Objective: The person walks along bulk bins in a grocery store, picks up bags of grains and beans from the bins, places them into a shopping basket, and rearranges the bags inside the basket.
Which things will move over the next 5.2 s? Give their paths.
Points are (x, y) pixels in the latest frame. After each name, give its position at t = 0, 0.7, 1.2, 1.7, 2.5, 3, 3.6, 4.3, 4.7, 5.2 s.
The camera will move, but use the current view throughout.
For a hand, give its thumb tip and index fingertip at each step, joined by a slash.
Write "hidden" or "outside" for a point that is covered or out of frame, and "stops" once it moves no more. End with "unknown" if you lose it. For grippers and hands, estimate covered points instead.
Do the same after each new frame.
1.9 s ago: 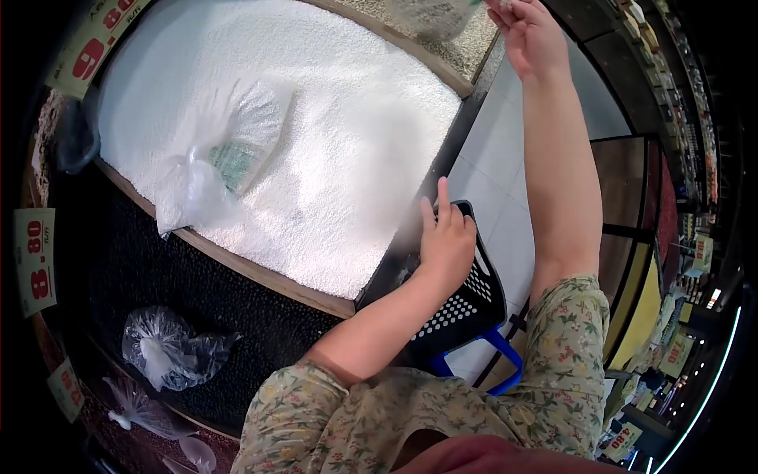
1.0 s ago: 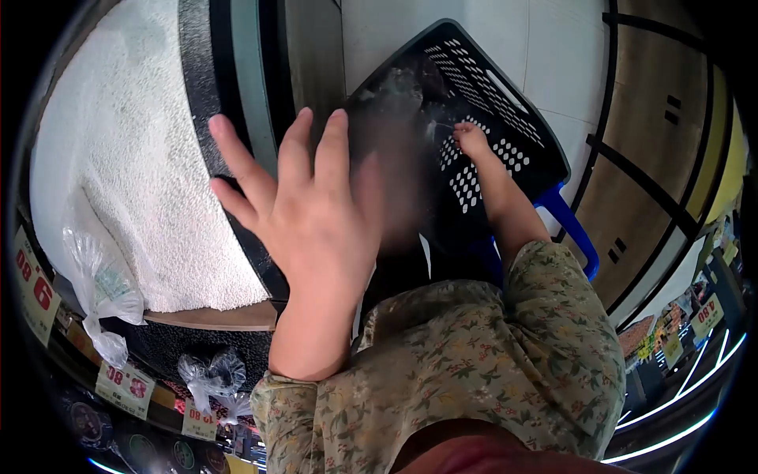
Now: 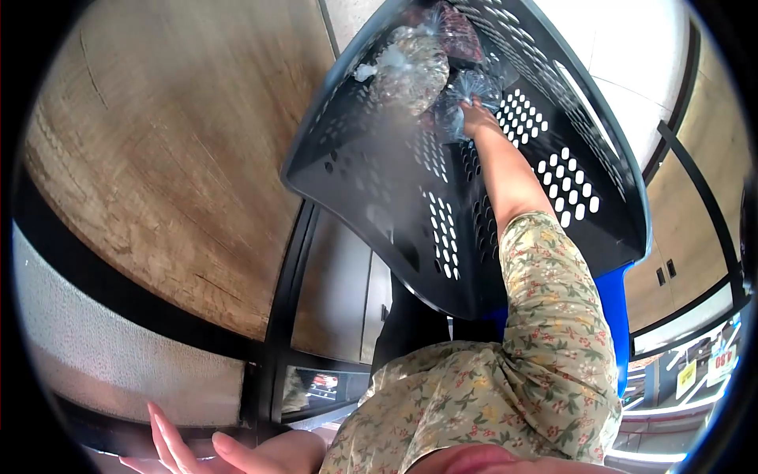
clear bag of black beans: (471, 95) (473, 101) (477, 97) (474, 88) (474, 88) (474, 88) (475, 88) (481, 102) (499, 126) (533, 234)
clear bag of red dates: hidden (433, 113) (433, 113) (433, 113) (427, 114) (428, 115) (430, 117) (438, 135) (455, 187) (453, 349)
left hand: (212, 438)/(157, 412) (205, 430)/(151, 405) (203, 433)/(152, 406) (200, 423)/(151, 398) (199, 414)/(153, 393) (201, 410)/(156, 391) (200, 414)/(156, 398) (202, 421)/(160, 400) (202, 423)/(158, 416) (186, 396)/(180, 387)
right hand: (472, 115)/(461, 104) (475, 117)/(471, 116) (476, 147)/(473, 143) (444, 115)/(436, 101) (444, 108)/(442, 106) (440, 109)/(439, 106) (444, 118)/(441, 116) (461, 138)/(461, 134) (473, 169)/(470, 162) (496, 256)/(494, 240)

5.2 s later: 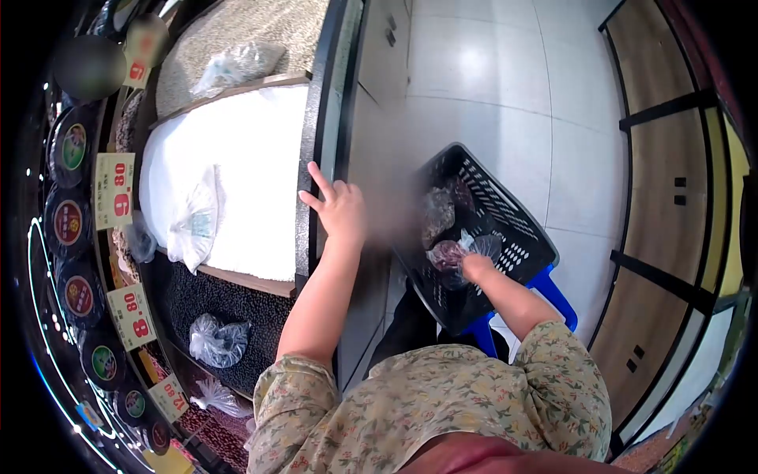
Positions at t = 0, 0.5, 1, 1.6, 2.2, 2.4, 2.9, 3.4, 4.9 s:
clear bag of black beans: (483, 249) (493, 245) (503, 227) (498, 205) (487, 189) (482, 168) (443, 61) (299, 3) outside
clear bag of red dates: (447, 255) (459, 279) (464, 260) (465, 204) (450, 149) (440, 117) (371, 5) outside outside
left hand: (350, 197)/(345, 197) (324, 218)/(323, 200) (323, 220)/(320, 208) (324, 216)/(324, 207) (322, 214)/(320, 209) (320, 215)/(318, 206) (320, 213)/(317, 204) (314, 211)/(312, 197) (317, 211)/(312, 206)
right hand: (467, 269)/(467, 267) (479, 275)/(480, 273) (482, 252)/(488, 253) (491, 204)/(495, 209) (488, 155)/(488, 160) (481, 129)/(479, 134) outside outside unknown

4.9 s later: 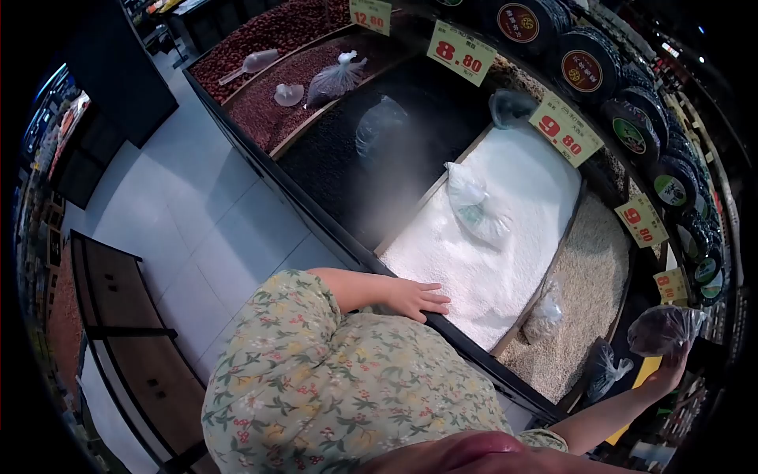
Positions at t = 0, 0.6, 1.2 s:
clear bag of red dates: (661, 331) (289, 217) (169, 221)
left hand: (413, 319)/(419, 317) (355, 256)/(365, 245) (203, 219)/(213, 210)
right hand: (682, 356)/(686, 341) (324, 243)/(324, 228) (183, 214)/(182, 214)

